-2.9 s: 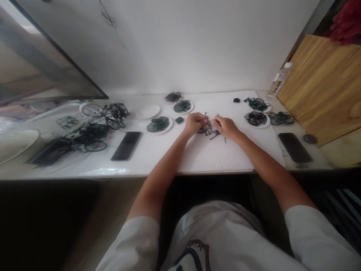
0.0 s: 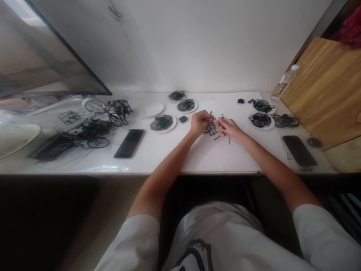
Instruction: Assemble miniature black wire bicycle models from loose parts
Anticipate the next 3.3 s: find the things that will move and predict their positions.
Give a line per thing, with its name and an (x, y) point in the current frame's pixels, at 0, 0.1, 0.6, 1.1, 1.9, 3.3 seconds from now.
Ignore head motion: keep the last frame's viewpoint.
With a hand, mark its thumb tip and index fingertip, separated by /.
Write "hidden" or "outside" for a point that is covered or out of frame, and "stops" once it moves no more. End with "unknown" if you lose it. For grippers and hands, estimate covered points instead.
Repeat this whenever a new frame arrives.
thin mini screwdriver: (221, 123) (222, 123) (220, 121) (220, 124) (220, 124) (233, 113)
left hand: (215, 118)/(210, 120) (215, 118)/(210, 120) (214, 117)/(209, 117) (215, 118)/(209, 119) (213, 120)/(212, 119) (219, 120)/(217, 118)
right hand: (217, 117)/(219, 126) (217, 117)/(220, 124) (216, 119)/(217, 124) (216, 116)/(218, 127) (215, 117)/(215, 128) (220, 116)/(229, 118)

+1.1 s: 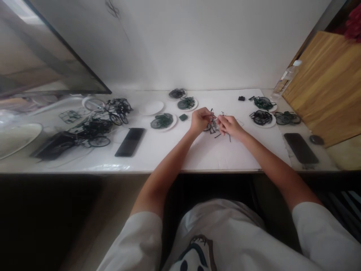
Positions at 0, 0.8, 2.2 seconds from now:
thin mini screwdriver: (221, 121) (221, 121) (234, 111)
left hand: (216, 116)/(209, 117) (214, 117)/(213, 117) (219, 118)/(217, 116)
right hand: (217, 114)/(219, 125) (216, 114)/(216, 126) (220, 113)/(230, 115)

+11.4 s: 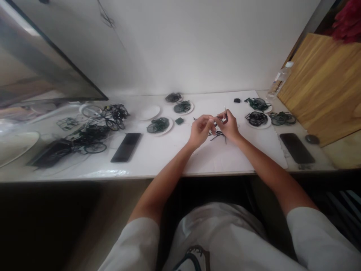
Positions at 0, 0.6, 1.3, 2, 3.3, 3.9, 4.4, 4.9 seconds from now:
thin mini screwdriver: (226, 114) (225, 115) (226, 115) (224, 115) (220, 118) (215, 118) (218, 120) (216, 121)
left hand: (213, 120)/(214, 120) (213, 121)/(215, 123) (207, 117)/(211, 119) (213, 123)/(213, 126) (209, 117)/(208, 119) (205, 115)/(204, 116) (209, 120)/(204, 123) (208, 122)/(203, 124)
right hand: (213, 117)/(224, 119) (213, 117)/(223, 120) (214, 117)/(224, 120) (214, 116)/(223, 120) (216, 117)/(214, 122) (214, 119)/(209, 118) (213, 119)/(213, 122) (211, 121)/(210, 123)

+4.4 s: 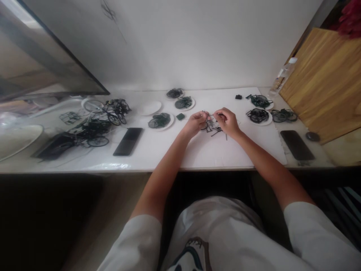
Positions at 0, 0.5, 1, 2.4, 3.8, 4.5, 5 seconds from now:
thin mini screwdriver: (219, 115) (217, 117) (217, 116) (216, 119) (215, 121) stops
right hand: (214, 114)/(214, 117) (212, 116)/(211, 119) (212, 116)/(212, 119) (211, 119)/(210, 120) (209, 121)/(210, 126) stops

